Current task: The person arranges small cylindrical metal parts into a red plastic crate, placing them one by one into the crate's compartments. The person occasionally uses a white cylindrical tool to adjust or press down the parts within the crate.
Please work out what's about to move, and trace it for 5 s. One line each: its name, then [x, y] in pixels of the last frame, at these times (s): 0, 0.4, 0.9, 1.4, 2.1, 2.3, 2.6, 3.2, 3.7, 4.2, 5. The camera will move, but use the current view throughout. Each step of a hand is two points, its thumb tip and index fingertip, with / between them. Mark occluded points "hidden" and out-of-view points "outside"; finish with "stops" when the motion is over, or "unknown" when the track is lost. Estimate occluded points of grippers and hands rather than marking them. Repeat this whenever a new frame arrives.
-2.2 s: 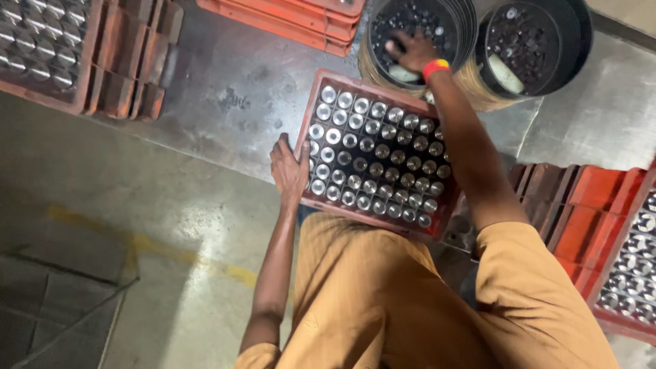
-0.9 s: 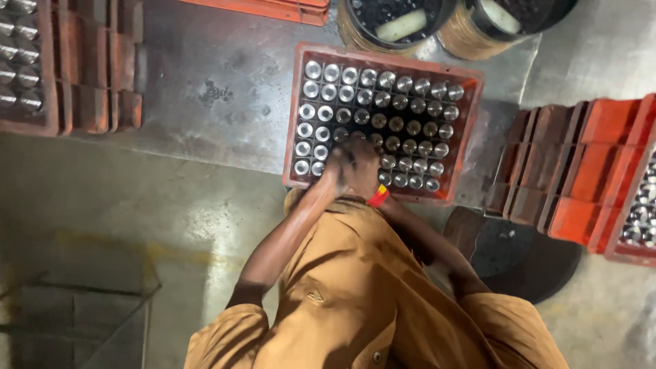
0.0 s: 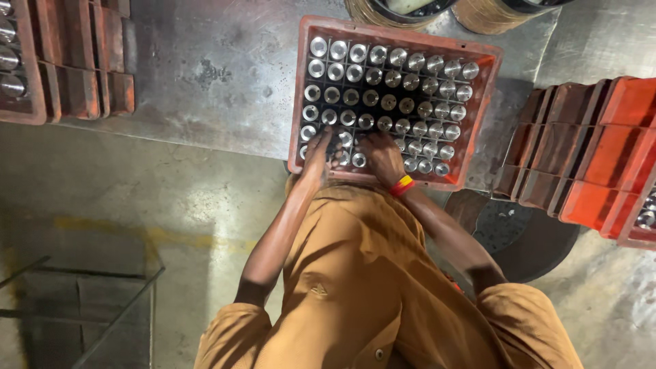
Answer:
handful of small black caps: [333, 150] [354, 151] [351, 153] [358, 146] [362, 134] [332, 131] [331, 131] [342, 136] [344, 132] [345, 129] [341, 126]
left hand: [328, 129]/[334, 129] [353, 134]/[364, 138] [352, 136]/[352, 134] [367, 131]/[369, 131] [372, 135]/[374, 120] [338, 123]/[344, 116] [330, 112]/[338, 119] [345, 120]/[353, 111] [343, 110]/[350, 112] [346, 108]/[351, 114] [338, 107]/[346, 100]
right hand: [366, 153]/[358, 148] [381, 148]/[381, 141] [378, 151]/[374, 145] [388, 132]/[389, 122] [381, 128]/[383, 113] [381, 107]/[383, 94] [373, 110]/[370, 98] [355, 125]/[350, 116] [393, 90]/[396, 79] [383, 96]/[388, 74] [385, 55]/[391, 43]

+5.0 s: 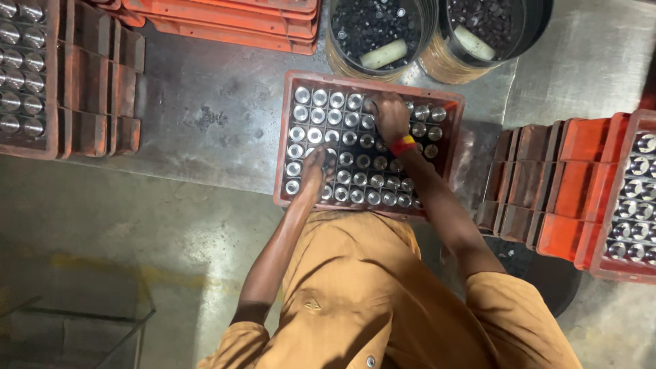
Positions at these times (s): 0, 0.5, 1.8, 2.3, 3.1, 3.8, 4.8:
handful of small black caps: [327, 164] [343, 159] [342, 166] hidden hidden hidden hidden
handful of small black caps: hidden hidden hidden hidden hidden [381, 10] [364, 177]
left hand: [323, 147]/[331, 141] [342, 145]/[350, 141] [340, 147]/[349, 157] [340, 158]/[344, 157] [318, 161]/[320, 159] [312, 158]/[314, 154] [360, 160]/[370, 162]
right hand: [363, 102]/[368, 92] [381, 123]/[381, 117] [379, 134]/[382, 119] [387, 151]/[386, 143] [353, 18]/outside outside [388, 162]/[391, 152]

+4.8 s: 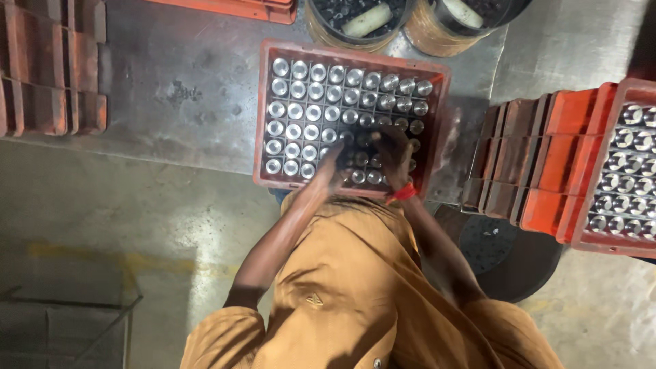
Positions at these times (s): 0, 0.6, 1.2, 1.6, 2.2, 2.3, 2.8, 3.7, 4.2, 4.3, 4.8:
handful of small black caps: [348, 156] [340, 160] [331, 163] [357, 172] [340, 167] [341, 167] [362, 169] [374, 173] [354, 166] [357, 166] [350, 163]
left hand: [344, 138]/[355, 140] [339, 147]/[348, 146] [329, 150]/[332, 147] [360, 158]/[362, 146] [339, 151]/[345, 152] [340, 150]/[347, 152] [367, 156]/[372, 156] [384, 163]/[385, 158] [356, 150]/[367, 151] [361, 153]/[368, 150] [351, 149]/[359, 148]
right hand: [373, 139]/[376, 129] [361, 153]/[363, 134] [366, 168]/[359, 157] [367, 168]/[365, 154] [379, 168]/[372, 160] [378, 167]/[372, 160] [388, 168]/[388, 160] [386, 173]/[388, 163] [409, 171]/[405, 161] [408, 171]/[406, 160] [387, 155]/[387, 143]

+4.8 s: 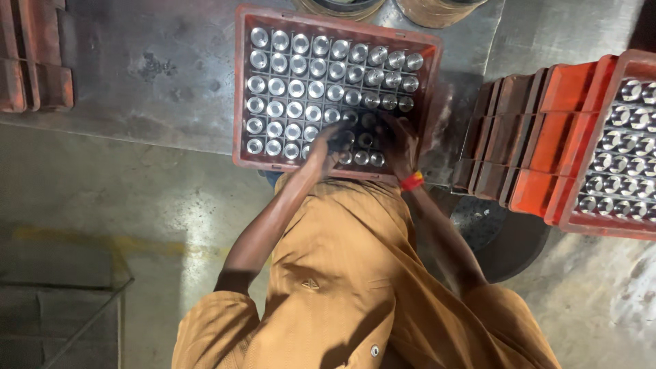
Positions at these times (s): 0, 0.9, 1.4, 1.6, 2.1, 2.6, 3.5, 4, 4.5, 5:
handful of small black caps: [338, 142] [329, 137] [346, 138] [344, 133] [330, 132] [333, 125] [347, 132] [329, 134] [347, 135] [331, 136]
left hand: [339, 128]/[348, 128] [326, 123]/[336, 123] [351, 121]/[359, 122] [342, 113]/[356, 119] [323, 106]/[336, 119] [333, 106]/[342, 101] [340, 108]/[342, 108] [323, 112]/[334, 118] [349, 118]/[351, 111] [329, 119]/[335, 121]
right hand: [375, 134]/[375, 122] [375, 105]/[374, 97] [359, 126]/[356, 117] [362, 120]/[364, 116] [371, 73]/[373, 67] [370, 84]/[369, 73] [353, 127]/[351, 115] [391, 55]/[393, 49] [363, 119]/[354, 109] [393, 78]/[393, 72]

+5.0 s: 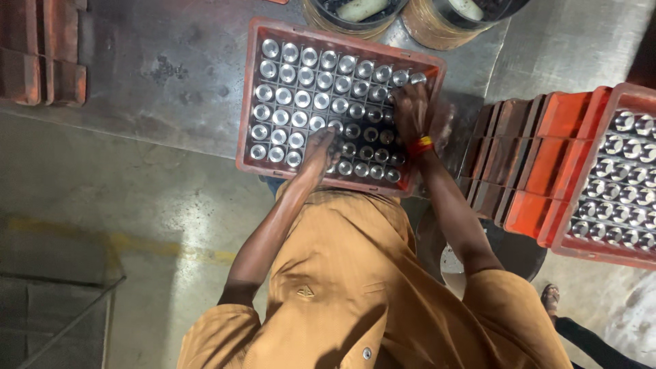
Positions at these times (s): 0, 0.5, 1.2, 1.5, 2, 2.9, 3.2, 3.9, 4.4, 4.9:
handful of small black caps: hidden hidden hidden hidden outside [330, 146] [336, 153] [339, 151] [342, 149] [361, 147]
left hand: [333, 130]/[338, 132] [345, 136]/[349, 133] [341, 86]/[339, 84] outside outside [329, 126]/[341, 130] [339, 138]/[354, 133] [343, 139]/[356, 139] [344, 133]/[357, 129] [364, 134]/[369, 132]
right hand: [396, 95]/[397, 89] [382, 137]/[381, 127] [417, 122]/[415, 108] [415, 123]/[419, 114] [415, 124]/[425, 110] [394, 149]/[393, 138] [388, 146]/[382, 134] [407, 146]/[408, 136] [402, 146]/[401, 133] [388, 139]/[389, 128]

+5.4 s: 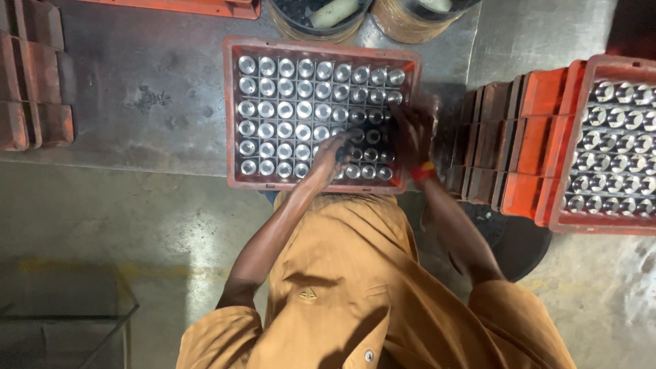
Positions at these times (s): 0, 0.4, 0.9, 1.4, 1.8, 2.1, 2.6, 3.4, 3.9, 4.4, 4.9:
white cylindrical tool: [334, 12] [334, 12] [334, 12] [334, 12] [334, 12] [334, 12] [334, 12] [334, 12] [334, 12] [334, 12] outside
handful of small black caps: [343, 151] [348, 151] [334, 149] [325, 153] [345, 151] [324, 151] [317, 151] [305, 155] [324, 136] hidden hidden
left hand: [343, 138]/[351, 133] [348, 139]/[352, 137] [334, 133]/[345, 133] [325, 131]/[329, 137] [350, 136]/[354, 139] [323, 132]/[333, 133] [315, 131]/[322, 133] [301, 135]/[308, 135] [329, 130]/[323, 119] [257, 98]/[240, 109] [253, 95]/[244, 110]
right hand: [386, 127]/[386, 113] [371, 133]/[366, 130] [373, 131]/[373, 124] [392, 93]/[398, 89] [365, 141]/[354, 137] [406, 89]/[403, 75] [391, 73]/[397, 66] [357, 148]/[350, 140] [353, 99]/[336, 93] [340, 10]/outside outside

